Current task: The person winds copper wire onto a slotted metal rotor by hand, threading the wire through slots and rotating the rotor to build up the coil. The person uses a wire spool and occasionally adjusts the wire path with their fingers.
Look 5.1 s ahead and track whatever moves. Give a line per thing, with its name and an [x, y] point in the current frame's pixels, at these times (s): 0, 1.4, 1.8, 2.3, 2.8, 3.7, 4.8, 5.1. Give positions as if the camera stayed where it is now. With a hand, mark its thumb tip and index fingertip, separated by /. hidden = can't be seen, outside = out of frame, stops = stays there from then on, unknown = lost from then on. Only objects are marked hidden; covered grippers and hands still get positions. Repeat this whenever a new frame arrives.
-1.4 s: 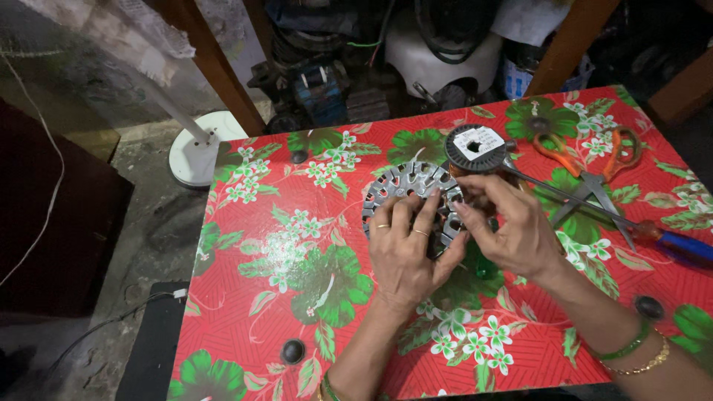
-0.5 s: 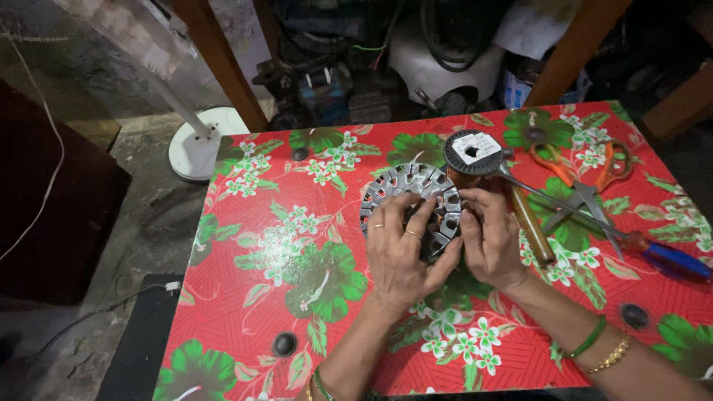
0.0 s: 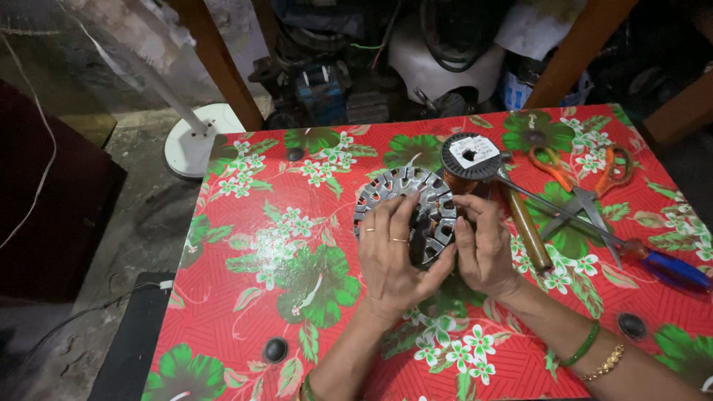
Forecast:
left hand: [452, 243]/[415, 193] [428, 218]/[413, 195] [429, 213]/[428, 197] [419, 211]/[423, 210] [426, 212]/[415, 210] [412, 218]/[412, 212] [420, 209]/[425, 196] [422, 210]/[424, 196]

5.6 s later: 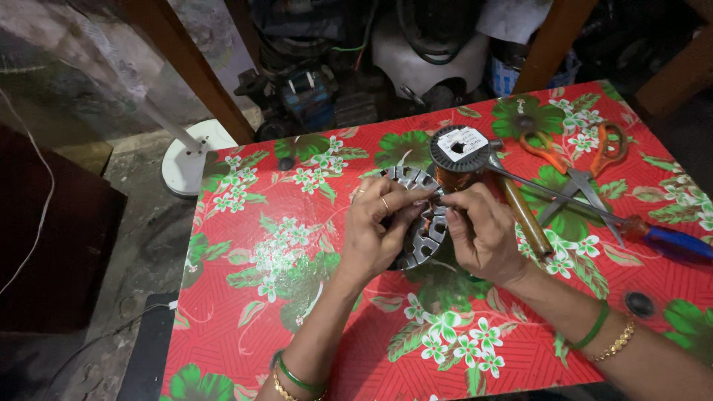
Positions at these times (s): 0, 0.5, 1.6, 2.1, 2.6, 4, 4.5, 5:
left hand: [419, 211]/[428, 189] [437, 231]/[431, 197] [443, 240]/[431, 200] [443, 239]/[433, 204] [445, 236]/[435, 202] [451, 240]/[438, 205] [448, 240]/[430, 198] [428, 219]/[414, 189]
right hand: [448, 208]/[449, 197] [448, 209]/[449, 195] [458, 212]/[464, 210] [463, 214]/[473, 214] [455, 196]/[456, 189] [450, 197]/[454, 189] [442, 197]/[444, 189] [459, 207]/[470, 172]

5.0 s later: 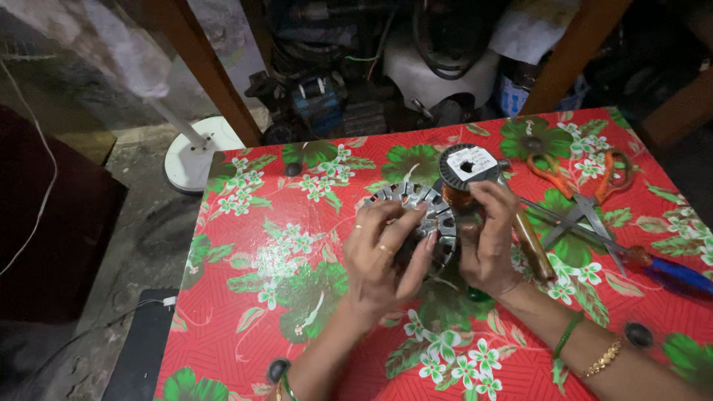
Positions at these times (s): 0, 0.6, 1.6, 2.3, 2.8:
left hand: [432, 235]/[420, 204] [515, 385]/[504, 325] [508, 338]/[503, 281] [463, 227]/[455, 221] [453, 215]/[445, 214]
right hand: [462, 223]/[475, 189] [467, 236]/[479, 203] [460, 224]/[467, 203] [451, 201]/[453, 189] [475, 169]/[465, 154]

